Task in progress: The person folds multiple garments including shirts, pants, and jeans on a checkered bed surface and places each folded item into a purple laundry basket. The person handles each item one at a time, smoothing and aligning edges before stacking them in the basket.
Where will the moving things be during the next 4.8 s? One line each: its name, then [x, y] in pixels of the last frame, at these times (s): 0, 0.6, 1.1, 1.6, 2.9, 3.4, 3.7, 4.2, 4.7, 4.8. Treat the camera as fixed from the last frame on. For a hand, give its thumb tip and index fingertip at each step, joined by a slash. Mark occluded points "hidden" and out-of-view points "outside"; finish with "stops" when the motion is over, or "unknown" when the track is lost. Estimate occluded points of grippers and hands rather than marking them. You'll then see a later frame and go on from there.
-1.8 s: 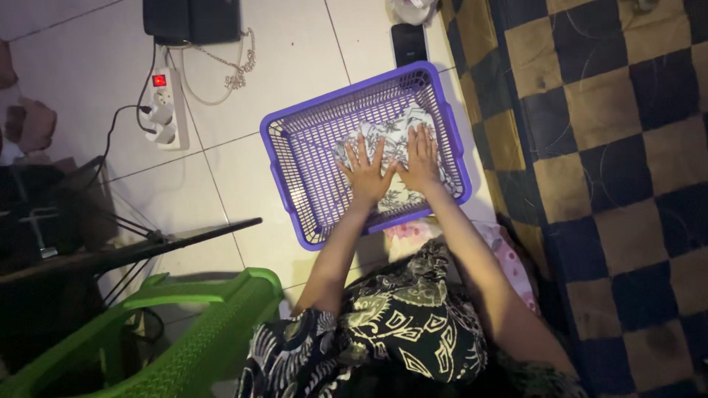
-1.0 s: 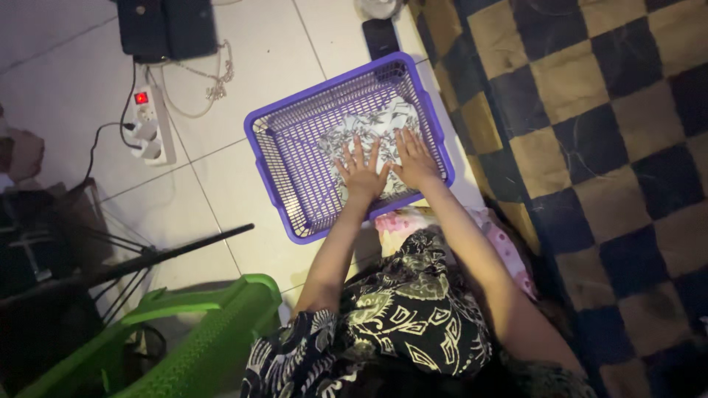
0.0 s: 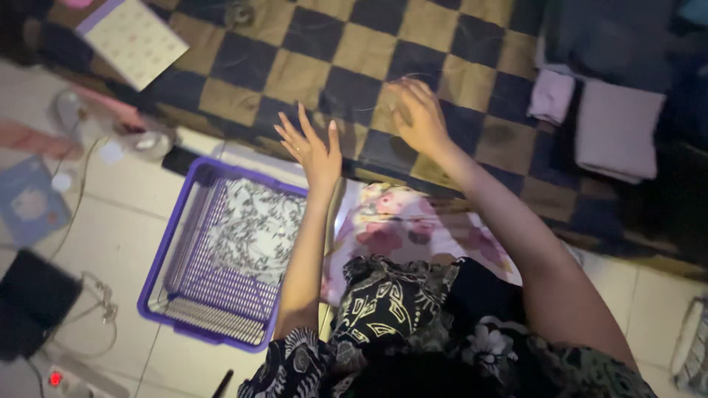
folded cream and black cloth stack: [616, 129] [616, 129] [616, 129] [619, 115] [603, 118] [538, 96] [504, 100] [466, 108] [458, 106] [457, 107]
left hand: [333, 125]/[298, 105] [505, 92]/[481, 44] [596, 108]/[577, 83] [608, 104]/[553, 96] [570, 102]/[583, 105] [505, 88]/[520, 89] [472, 94]/[490, 92] [435, 99]/[451, 97] [434, 99]/[437, 93] [437, 95]/[434, 86]
right hand: [393, 108]/[390, 88] [578, 75]/[596, 51] outside [649, 112]/[662, 119] [680, 88]/[664, 76] [547, 77]/[560, 42] [501, 76]/[517, 35] [501, 67]/[479, 74] [481, 94]/[474, 82] [476, 98]/[472, 84]

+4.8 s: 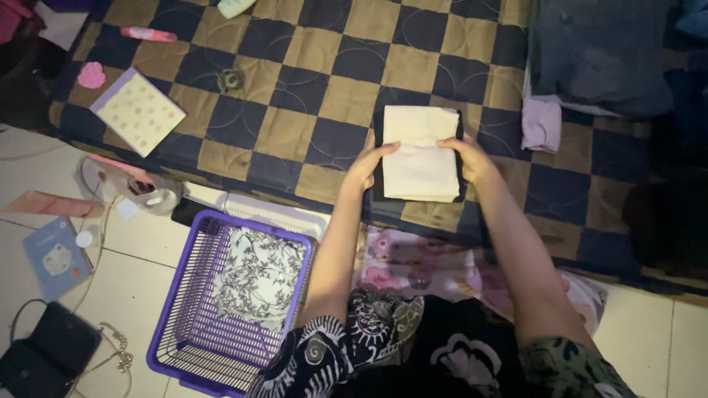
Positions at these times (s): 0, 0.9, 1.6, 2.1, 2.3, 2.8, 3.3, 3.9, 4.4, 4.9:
folded cream and black cloth stack: [420, 153] [411, 165] [414, 134] [395, 122] [347, 125] [227, 239] [246, 260] [244, 262] [257, 261] [265, 264]
left hand: [398, 143]/[397, 133] [393, 100]/[384, 114] [394, 154]/[379, 119] [370, 148]/[353, 113] [324, 162]/[297, 129] [203, 274]/[191, 263] [225, 288]/[219, 279] [229, 281]/[207, 279] [245, 262]/[225, 253] [245, 266]/[225, 257]
right hand: [439, 143]/[435, 129] [434, 150]/[428, 133] [436, 139]/[442, 112] [415, 146]/[424, 103] [374, 144]/[376, 99] [255, 225]/[238, 191] [265, 248]/[258, 235] [247, 262]/[231, 249] [256, 259]/[236, 246] [254, 262]/[235, 240]

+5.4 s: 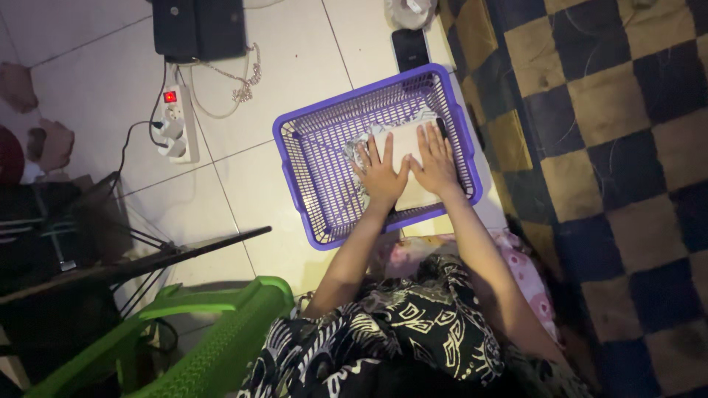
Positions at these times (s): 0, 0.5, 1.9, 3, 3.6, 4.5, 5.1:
left hand: [408, 159]/[388, 135] [418, 173]/[382, 137] [417, 181]/[379, 139] outside outside outside outside
right hand: [410, 159]/[422, 127] [418, 178]/[438, 142] [435, 183]/[459, 135] outside outside outside outside

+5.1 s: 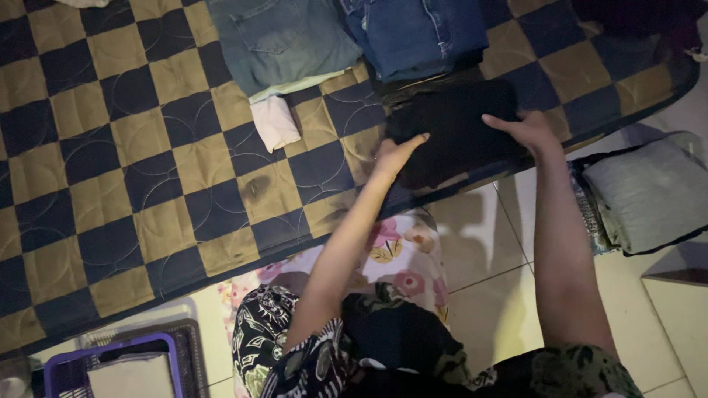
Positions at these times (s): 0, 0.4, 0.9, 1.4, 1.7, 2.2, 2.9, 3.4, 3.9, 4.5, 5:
folded black garment: [454, 130] [460, 134] [459, 133] [382, 130] [298, 149] [245, 182] [249, 180] [244, 185] [254, 181] [255, 182] [252, 186]
left hand: [425, 138]/[407, 144] [436, 146]/[411, 132] [427, 138]/[417, 126] [342, 138]/[340, 126] [256, 164]/[243, 148] [204, 197]/[193, 186] [229, 173]/[211, 158] [213, 189]/[181, 178] [195, 201]/[173, 195] [220, 169]/[214, 161] [220, 174]/[191, 175]
right hand: [487, 121]/[505, 116] [489, 131]/[498, 123] [487, 134]/[496, 118] [404, 131]/[415, 118] [316, 146]/[327, 129] [255, 172]/[272, 155] [234, 177]/[219, 159] [235, 173]/[240, 144] [269, 155]/[286, 126] [235, 175]/[231, 161] [229, 178]/[236, 151]

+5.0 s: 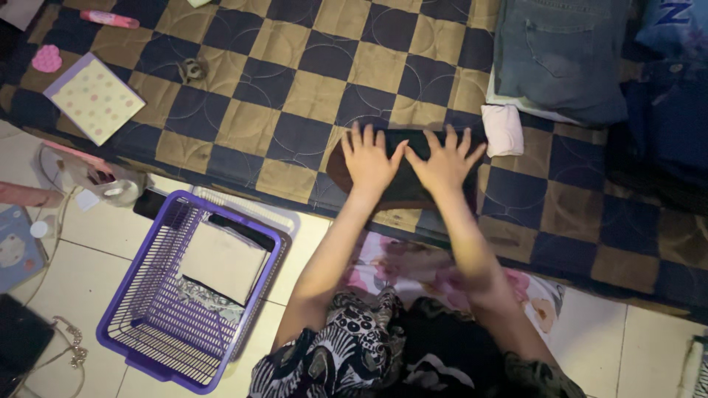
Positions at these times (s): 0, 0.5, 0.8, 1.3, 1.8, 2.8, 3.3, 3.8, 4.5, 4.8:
folded black garment: [412, 167] [410, 168] [416, 171] [419, 170] [420, 174] [416, 174] [308, 186] [179, 243] [180, 247] [172, 248]
left hand: [404, 144]/[379, 130] [389, 168]/[368, 137] [362, 149]/[351, 141] [374, 149]/[357, 140] [383, 168]/[370, 148] [373, 164]/[366, 154] [272, 185]/[259, 176] [160, 260]/[134, 253] [175, 275]/[146, 275] [182, 272]/[159, 282]
right hand: [406, 151]/[427, 131] [429, 172]/[447, 142] [475, 150]/[486, 140] [469, 142]/[483, 140] [457, 176]/[469, 159] [461, 168]/[467, 149] [355, 152]/[352, 135] [226, 190]/[216, 178] [219, 196]/[208, 187] [215, 197]/[197, 190]

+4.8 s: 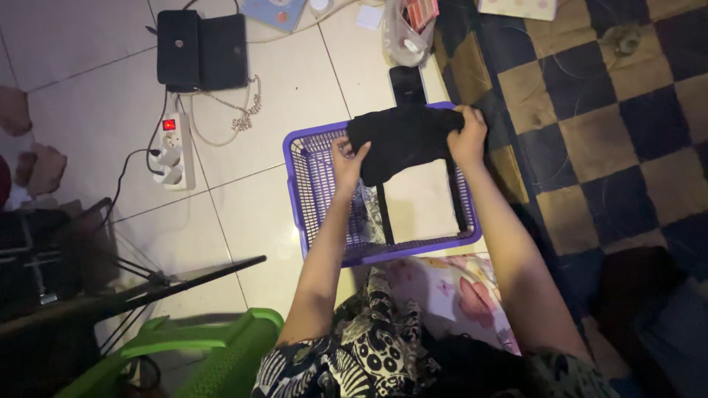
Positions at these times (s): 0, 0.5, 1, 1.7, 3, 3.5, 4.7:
folded black garment: [404, 139] [398, 146] [398, 144] [398, 149] [404, 155] stops
folded gray-blue garment: [677, 337] [677, 337] [677, 337] [677, 337] [677, 337] [677, 337] [663, 324]
left hand: [369, 148]/[349, 138] [365, 153]/[350, 146] [393, 163]/[395, 150] [373, 168]/[366, 155] [381, 165]/[367, 142] [483, 173]/[477, 141] [650, 273]/[659, 239]
right hand: [459, 128]/[456, 109] [443, 133]/[442, 117] [397, 158]/[398, 149] [429, 149]/[433, 142] [450, 144]/[456, 127] [565, 159]/[574, 145] outside

